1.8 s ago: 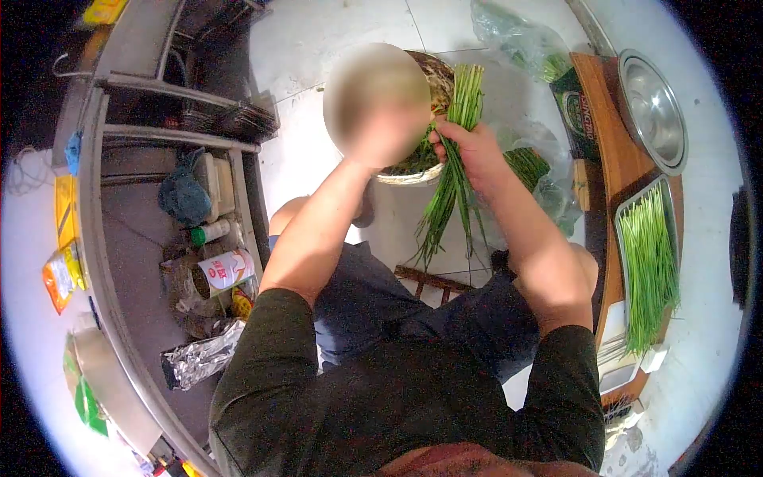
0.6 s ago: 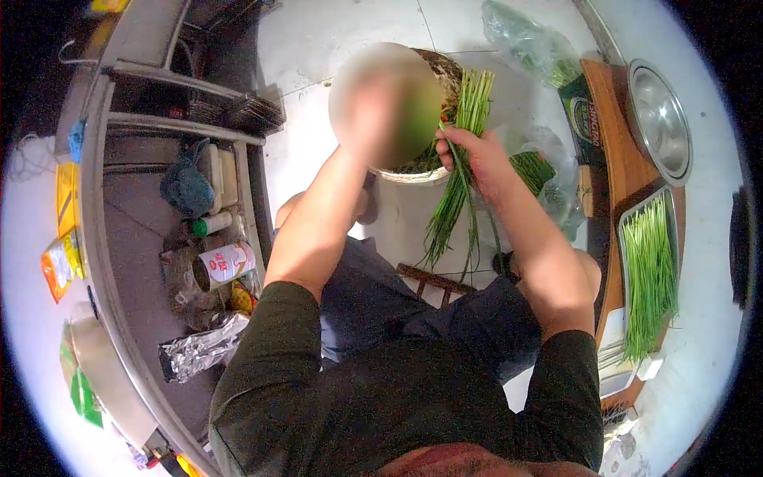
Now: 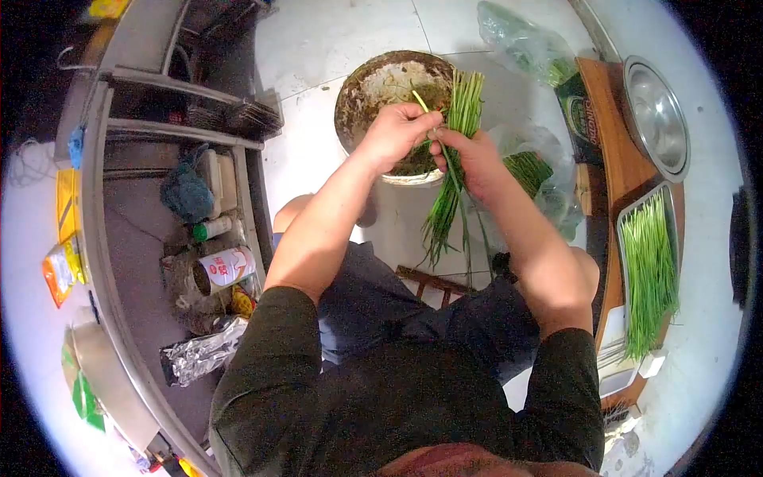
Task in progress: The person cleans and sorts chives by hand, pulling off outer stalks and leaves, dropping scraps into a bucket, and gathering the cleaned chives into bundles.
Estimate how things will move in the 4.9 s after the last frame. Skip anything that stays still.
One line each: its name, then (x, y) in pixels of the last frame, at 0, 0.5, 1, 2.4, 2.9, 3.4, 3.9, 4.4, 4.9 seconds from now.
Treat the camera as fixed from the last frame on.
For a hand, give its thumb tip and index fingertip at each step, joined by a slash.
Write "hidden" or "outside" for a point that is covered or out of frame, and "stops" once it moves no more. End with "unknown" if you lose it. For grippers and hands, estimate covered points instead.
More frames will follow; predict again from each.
small bunch of green chives: hidden hidden hidden hidden (430, 122) (397, 147) stops
left hand: (434, 111)/(431, 129) (400, 90)/(410, 102) (398, 88)/(402, 101) (396, 110)/(399, 103) (428, 105)/(432, 116) (425, 102)/(423, 107) (434, 110)/(431, 112) (433, 110)/(425, 109) (426, 106)/(417, 112)
right hand: (439, 131)/(434, 134) (438, 132)/(436, 134) (430, 140)/(432, 140) (437, 136)/(439, 136) (435, 136)/(434, 133) (427, 149)/(425, 141) stops

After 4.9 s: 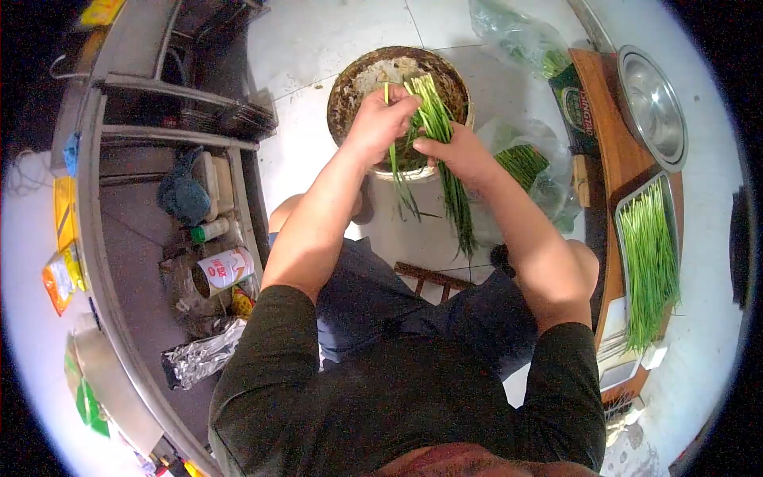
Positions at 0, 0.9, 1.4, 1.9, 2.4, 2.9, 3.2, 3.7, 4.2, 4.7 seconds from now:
large bunch of green chives: (445, 157) (456, 164) (458, 164) (453, 161) (450, 152) (442, 148) (447, 147) (467, 143) (543, 134) (458, 150)
small bunch of green chives: (392, 143) (394, 334) (399, 367) (393, 149) (394, 142) (392, 138) (398, 136) (391, 128) (402, 158) (416, 177)
left hand: (417, 101)/(408, 107) outside/(310, 467) outside (427, 97)/(420, 111) (418, 90)/(410, 107) (409, 80)/(405, 98) (411, 78)/(413, 94) (387, 71)/(391, 80) (383, 80)/(384, 86) (417, 93)/(423, 104)
right hand: (417, 146)/(422, 139) (438, 123)/(438, 129) (439, 126)/(441, 133) (424, 144)/(428, 139) (431, 137)/(432, 123) (433, 129)/(426, 116) (439, 120)/(432, 112) (474, 102)/(463, 101) (551, 80)/(549, 79) (428, 129)/(440, 116)

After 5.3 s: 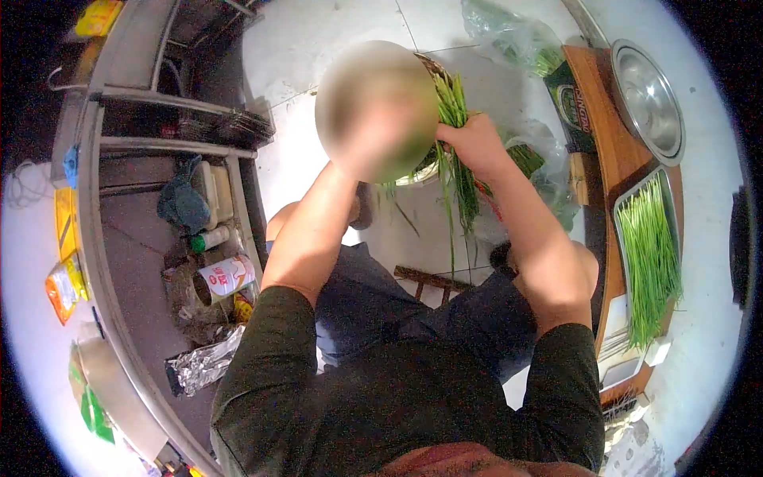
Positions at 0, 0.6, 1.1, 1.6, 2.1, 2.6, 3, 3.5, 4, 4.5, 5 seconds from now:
small bunch of green chives: (385, 179) (374, 148) (379, 149) (391, 151) (398, 180) (396, 184) (398, 179) (390, 178) (403, 175) (379, 145) (381, 144)
left hand: (423, 111)/(421, 117) (399, 99)/(400, 103) (407, 96)/(403, 96) (417, 105)/(417, 106) (406, 114)/(411, 96) (402, 113)/(406, 91) (390, 105)/(400, 88) (399, 113)/(398, 88) (416, 110)/(412, 109) (362, 72)/(368, 83) (390, 82)/(391, 88)

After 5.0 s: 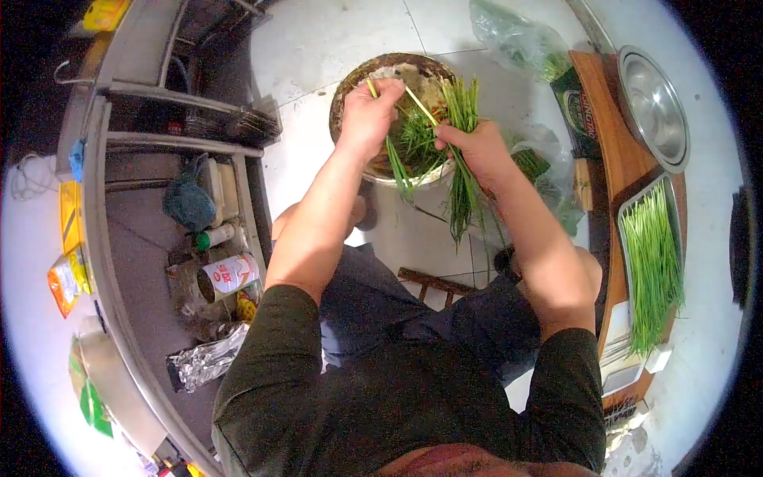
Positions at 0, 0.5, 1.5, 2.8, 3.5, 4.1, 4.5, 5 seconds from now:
large bunch of green chives: (461, 153) (467, 157) (462, 159) (488, 141) (466, 150) (463, 153) (461, 157) (465, 147)
small bunch of green chives: (390, 145) (380, 154) (403, 153) (389, 148) (398, 153) (393, 149) (401, 154) (400, 148)
left hand: (400, 84)/(400, 90) (397, 96)/(394, 102) (415, 92)/(419, 106) (404, 90)/(405, 100) (431, 113)/(432, 119) (420, 103)/(422, 106) (431, 107)/(434, 116) (435, 118)/(437, 123)
right hand: (439, 132)/(439, 133) (444, 132)/(445, 135) (435, 135)/(437, 132) (479, 102)/(478, 109) (440, 130)/(445, 123) (443, 129)/(445, 125) (439, 127)/(436, 123) (440, 124)/(443, 119)

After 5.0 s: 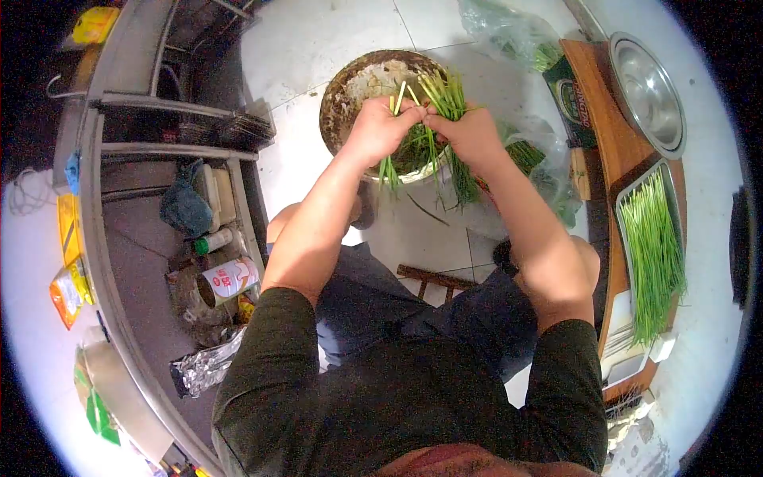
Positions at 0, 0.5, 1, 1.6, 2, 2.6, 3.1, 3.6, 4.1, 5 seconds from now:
small bunch of green chives: (389, 145) (365, 142) (393, 151) (383, 149) (377, 148) (390, 152) (390, 152) (388, 151) (379, 148) (385, 152)
left hand: (422, 113)/(425, 118) (369, 80)/(368, 89) (422, 114)/(427, 116) (398, 97)/(404, 102) (395, 94)/(395, 103) (424, 109)/(424, 115) (411, 103)/(414, 111) (410, 98)/(413, 104) (395, 92)/(399, 99) (402, 94)/(406, 110)
right hand: (429, 120)/(432, 114) (436, 124)/(440, 119) (427, 124)/(430, 118) (430, 129)/(432, 125) (432, 120)/(431, 122) (428, 120)/(424, 121) (427, 126)/(428, 130) stops

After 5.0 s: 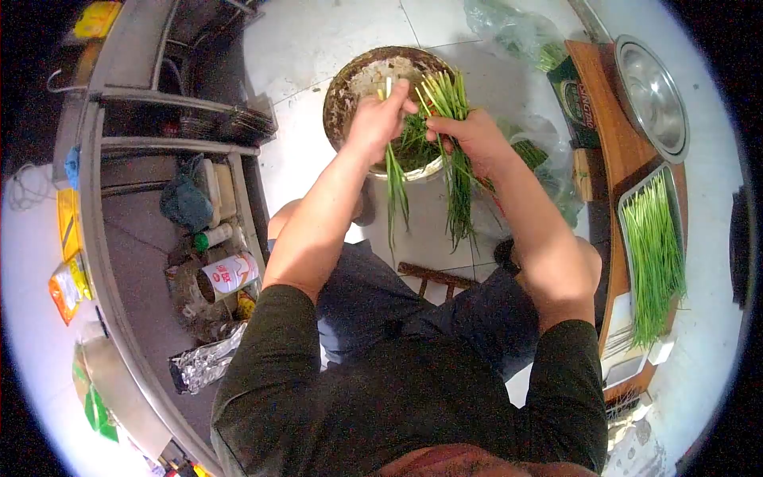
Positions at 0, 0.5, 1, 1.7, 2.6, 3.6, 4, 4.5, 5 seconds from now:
left hand: (408, 90)/(411, 107) (423, 98)/(422, 109) (411, 89)/(402, 103) (425, 105)/(422, 114) (426, 104)/(431, 112) (428, 108)/(430, 112) (423, 103)/(427, 113) (416, 97)/(418, 108) (412, 97)/(411, 107)
right hand: (429, 123)/(430, 125) (426, 126)/(425, 126) (449, 104)/(447, 106) (435, 117)/(440, 112) (435, 121)/(436, 121) stops

